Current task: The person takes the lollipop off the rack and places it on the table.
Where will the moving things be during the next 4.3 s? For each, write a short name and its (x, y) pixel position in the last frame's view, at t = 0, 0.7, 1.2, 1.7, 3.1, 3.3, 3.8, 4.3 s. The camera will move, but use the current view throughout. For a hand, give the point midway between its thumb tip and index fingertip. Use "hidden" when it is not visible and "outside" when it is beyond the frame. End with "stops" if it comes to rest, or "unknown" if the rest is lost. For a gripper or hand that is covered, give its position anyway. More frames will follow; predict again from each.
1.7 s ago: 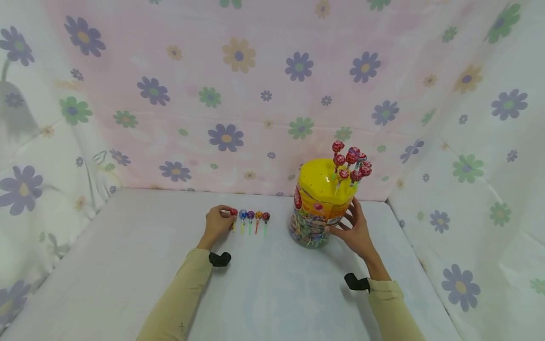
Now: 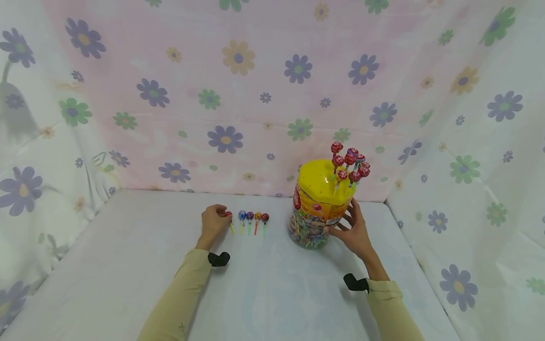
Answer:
orange lollipop with yellow stick: (341, 178) (341, 178) (341, 178) (341, 178) (335, 173) (325, 178) (288, 194) (255, 212)
left hand: (223, 212) (228, 210) (262, 188) (315, 183) (330, 174) (319, 178) (284, 194) (252, 212)

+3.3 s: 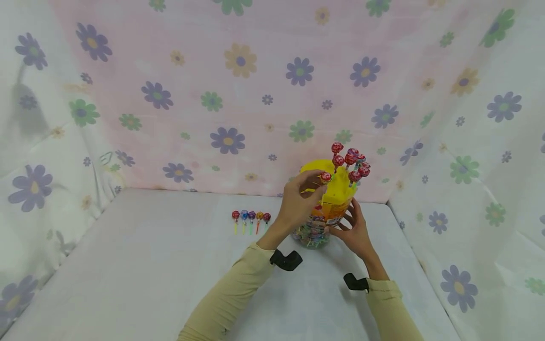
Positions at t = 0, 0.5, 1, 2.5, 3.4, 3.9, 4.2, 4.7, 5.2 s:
orange lollipop with yellow stick: (325, 180) (289, 195) (257, 212) (226, 218) stops
left hand: (320, 180) (285, 195) (253, 213) (218, 212) (294, 189) (318, 180) (327, 171) (333, 162) (332, 152)

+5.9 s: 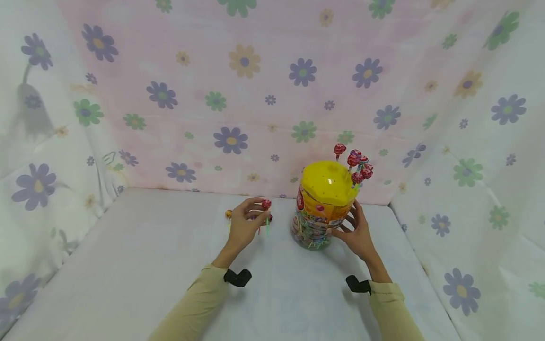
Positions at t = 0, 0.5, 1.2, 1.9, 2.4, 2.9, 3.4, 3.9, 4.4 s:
red lollipop with green stick: (266, 208) (222, 221) stops
red lollipop with yellow stick: (339, 152) (339, 152) (339, 152) (339, 152) (339, 152) (338, 145) (285, 178) (263, 231) (263, 232)
left hand: (263, 206) (218, 218) (215, 216) (270, 178) (325, 156) (334, 144) (282, 177) (258, 228) (258, 230)

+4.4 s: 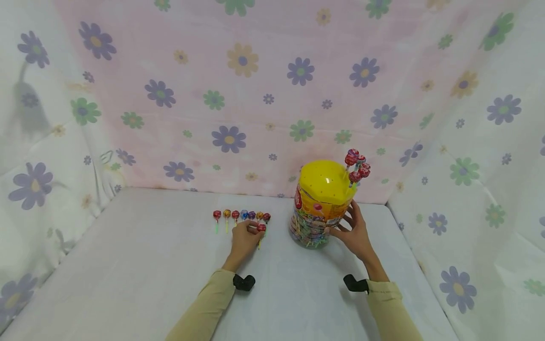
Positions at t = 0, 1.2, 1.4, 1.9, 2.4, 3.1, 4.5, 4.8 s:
red lollipop with yellow stick: (354, 179) (354, 179) (354, 178) (351, 164) (287, 200) (250, 229) hidden (253, 231)
left hand: (256, 229) (344, 176) (349, 178) (345, 164) (283, 197) (246, 228) (335, 161) (346, 162)

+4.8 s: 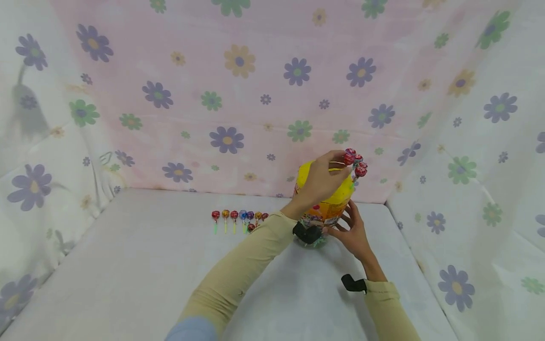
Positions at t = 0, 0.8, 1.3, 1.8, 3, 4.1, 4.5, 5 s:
red lollipop with yellow stick: (347, 161) (295, 175) (246, 223) (245, 227) stops
purple lollipop with red stick: (350, 152) (350, 152) (350, 152) (350, 152) (350, 156) (249, 214) (236, 229) (236, 229)
left hand: (343, 161) (290, 173) (242, 220) (239, 226) (342, 154) (245, 210) (232, 227) (230, 221)

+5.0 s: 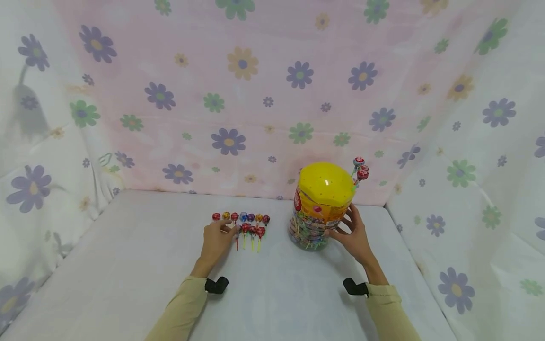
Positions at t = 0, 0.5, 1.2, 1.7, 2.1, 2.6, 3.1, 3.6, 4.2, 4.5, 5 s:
red lollipop with green stick: (363, 175) (363, 175) (362, 174) (361, 165) (295, 188) (224, 223) (230, 230) stops
left hand: (231, 223) (291, 192) (360, 175) (358, 165) (292, 186) (222, 221) (224, 229) (228, 219) (319, 194) (349, 175) (361, 171)

